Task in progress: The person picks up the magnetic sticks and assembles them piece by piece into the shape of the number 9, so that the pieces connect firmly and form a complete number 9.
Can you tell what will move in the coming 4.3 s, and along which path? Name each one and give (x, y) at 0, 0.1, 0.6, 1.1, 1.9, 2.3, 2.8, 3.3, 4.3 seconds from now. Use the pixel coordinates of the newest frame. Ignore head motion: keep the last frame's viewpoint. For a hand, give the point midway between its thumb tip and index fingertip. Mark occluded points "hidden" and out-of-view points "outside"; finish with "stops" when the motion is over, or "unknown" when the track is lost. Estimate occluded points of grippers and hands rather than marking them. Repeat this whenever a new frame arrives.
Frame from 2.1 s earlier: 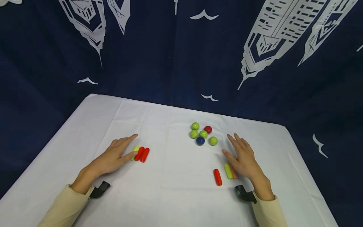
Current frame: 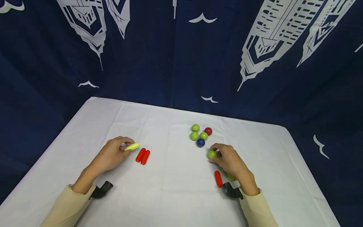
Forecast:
yellow-green magnetic stick: (132, 147) (139, 145) (176, 147) (197, 152) (199, 155) stops
left hand: (137, 149) (143, 146) (181, 149) (201, 153) (203, 157) (203, 157) (201, 152) (197, 136) (196, 138)

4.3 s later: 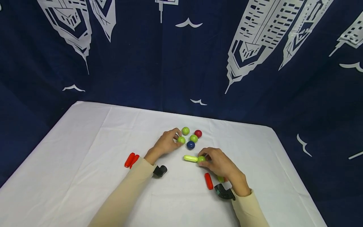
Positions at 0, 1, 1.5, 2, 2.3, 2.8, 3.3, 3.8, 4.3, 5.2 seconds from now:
green magnetic ball: (181, 141) (178, 154) stops
red magnetic stick: (129, 160) (129, 160) (129, 160) (129, 160) (129, 160) (129, 160) (129, 160) (130, 159) (127, 155) (135, 145)
left hand: (186, 141) (184, 156) (184, 157) (184, 157) (181, 153) (160, 153) (140, 159) (135, 160) (135, 157) (143, 145)

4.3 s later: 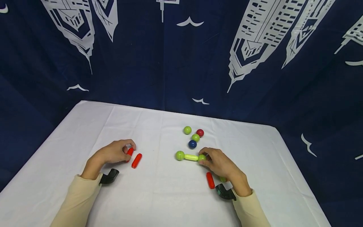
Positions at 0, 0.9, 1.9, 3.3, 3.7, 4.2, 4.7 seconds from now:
red magnetic stick: (129, 154) (137, 144) (178, 167) stops
red magnetic ball: (200, 133) (200, 133) (200, 133) (200, 133) (206, 138) (207, 146) (200, 158)
left hand: (137, 155) (145, 144) (184, 159) stops
right hand: (203, 159) (203, 159) (203, 160) (206, 132) (208, 139) (209, 147) (200, 159)

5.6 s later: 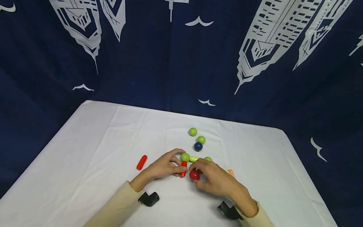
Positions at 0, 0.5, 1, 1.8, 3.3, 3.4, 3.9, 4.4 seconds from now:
red magnetic ball: (195, 175) (185, 181) (182, 181) stops
red magnetic stick: hidden hidden hidden (217, 183) (194, 183) stops
left hand: (190, 161) (189, 161) (189, 161) (189, 160) (190, 164) (190, 172) (190, 186) (189, 186)
right hand: (196, 178) (186, 184) (186, 182) (216, 180) (194, 184) (194, 185) (197, 182) (210, 149)

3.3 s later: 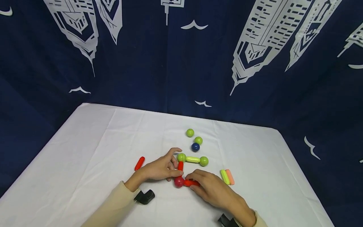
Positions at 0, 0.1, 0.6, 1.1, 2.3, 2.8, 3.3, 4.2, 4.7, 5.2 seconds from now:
green magnetic ball: (198, 141) (198, 141) (198, 141) (198, 141) (199, 142) (204, 142) (215, 150) (207, 179) (205, 182) (204, 185)
left hand: (187, 164) (188, 172) (187, 186) stops
right hand: (192, 184) (191, 185) (194, 182) (207, 149) (203, 142) (209, 142) (217, 150) (209, 182) (207, 184) (213, 179)

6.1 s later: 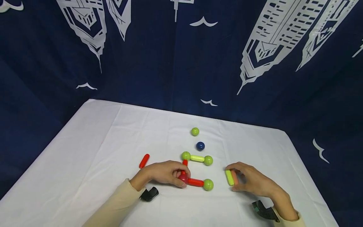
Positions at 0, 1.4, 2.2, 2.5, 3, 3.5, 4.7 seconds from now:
yellow-green magnetic stick: (230, 177) (220, 171) (213, 170) (212, 171) (209, 173) stops
right hand: (231, 179) (222, 173) (216, 169) (214, 171) (212, 172) stops

